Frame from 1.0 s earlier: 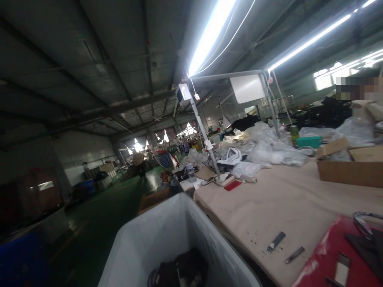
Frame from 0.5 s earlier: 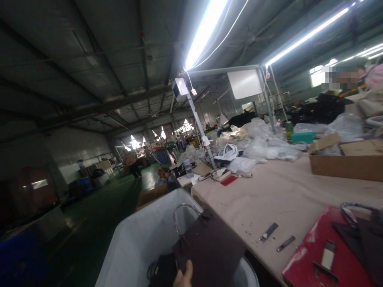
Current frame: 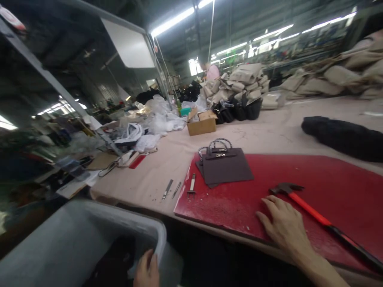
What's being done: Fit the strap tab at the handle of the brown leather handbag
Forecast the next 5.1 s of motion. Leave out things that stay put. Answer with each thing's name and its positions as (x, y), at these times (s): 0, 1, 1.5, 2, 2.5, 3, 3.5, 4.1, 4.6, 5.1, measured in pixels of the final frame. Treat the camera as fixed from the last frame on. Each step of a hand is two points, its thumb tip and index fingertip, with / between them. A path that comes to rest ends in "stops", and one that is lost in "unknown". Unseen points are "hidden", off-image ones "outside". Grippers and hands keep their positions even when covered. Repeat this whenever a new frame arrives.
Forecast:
brown leather handbag panel with wrapped handle: (227, 167) (231, 166) (245, 194) (264, 236) (268, 251) (269, 252) (269, 253) (269, 246) (271, 243) (273, 248)

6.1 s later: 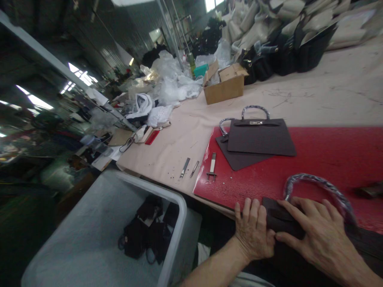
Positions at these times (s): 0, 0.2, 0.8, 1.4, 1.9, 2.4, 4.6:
brown leather handbag panel with wrapped handle: (317, 251) (320, 252) (329, 261) (332, 262) (334, 263) (335, 264) (354, 286)
claw hammer with orange and black handle: (374, 191) (374, 191) (374, 191) (374, 191) (374, 191) (374, 191) outside
metal pronged punch: (212, 166) (212, 166) (213, 167) (243, 187) (260, 208) (263, 211) (279, 209)
left hand: (274, 233)/(265, 209) (238, 206)/(237, 192) (217, 169)/(211, 173) (253, 193)/(250, 188) (271, 214)/(271, 209) (274, 216)/(274, 211) (276, 217)/(282, 213)
right hand: (281, 224)/(280, 203) (281, 224)/(280, 204) (279, 235)/(280, 205) (277, 237)/(280, 205) (276, 237)/(281, 206) (276, 237)/(281, 205) (377, 211)/(381, 197)

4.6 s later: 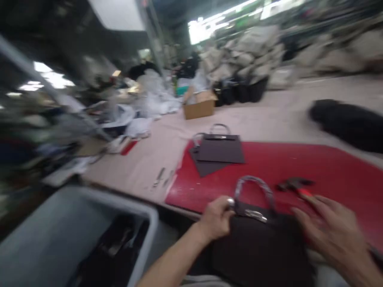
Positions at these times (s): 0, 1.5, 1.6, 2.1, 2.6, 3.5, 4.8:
brown leather handbag panel with wrapped handle: (260, 247) (271, 264) (271, 264) (272, 266) (265, 264) (252, 255) (254, 247)
claw hammer with orange and black handle: (323, 209) (320, 262) (337, 260) (334, 233) (342, 242) stops
metal pronged punch: (230, 204) (235, 211) (237, 208) (231, 208) (216, 207) (211, 200) (262, 217)
left hand: (227, 211)/(231, 207) (234, 215)/(239, 214) (234, 215)/(240, 213) (234, 214)/(239, 210) (224, 213)/(228, 211) (218, 207)/(221, 204) (273, 228)/(275, 221)
right hand: (286, 200)/(289, 190) (304, 249)/(318, 266) (303, 248)/(312, 259) (306, 241)/(308, 220) (266, 242)/(276, 217) (267, 245)/(273, 219) (266, 246)/(275, 220)

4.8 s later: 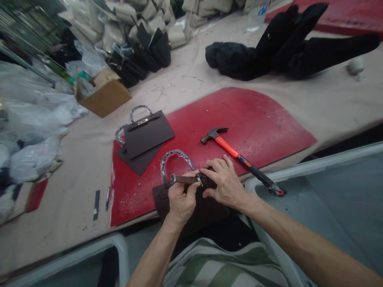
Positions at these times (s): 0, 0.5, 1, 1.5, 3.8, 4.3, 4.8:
brown leather handbag panel with wrapped handle: (191, 206) (193, 205) (194, 207) (194, 208) (190, 216) (194, 216) (197, 216)
claw hammer with orange and black handle: (238, 156) (238, 156) (238, 156) (238, 156) (261, 198) (248, 167) (242, 154)
metal pronged punch: (186, 179) (187, 177) (187, 174) (188, 176) (197, 177) (175, 173) (153, 168)
left hand: (196, 182)/(196, 176) (197, 180)/(198, 174) (196, 178)/(200, 172) (197, 180)/(199, 174) (201, 179)/(206, 177) unknown
right hand: (203, 194)/(201, 171) (203, 194)/(201, 171) (203, 194)/(201, 171) (208, 188)/(201, 173) (263, 208)/(275, 215) unknown

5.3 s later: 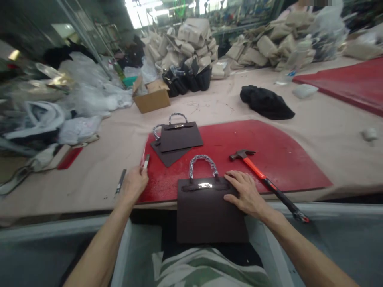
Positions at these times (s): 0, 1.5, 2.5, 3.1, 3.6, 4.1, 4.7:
flat metal chisel punch: (120, 183) (120, 183) (120, 176) (125, 179) (182, 186) (185, 181) (191, 189)
left hand: (144, 170)/(143, 173) (180, 185)/(182, 181) (122, 184)/(119, 185) (132, 178)/(132, 178) (188, 190)/(186, 186) (192, 185)/(192, 182) (197, 192)/(198, 187)
right hand: (224, 194)/(224, 176) (207, 187)/(207, 175) (202, 189)/(205, 176) (203, 193)/(205, 178) (204, 203)/(204, 182) (201, 204)/(204, 181) (202, 201)/(204, 181)

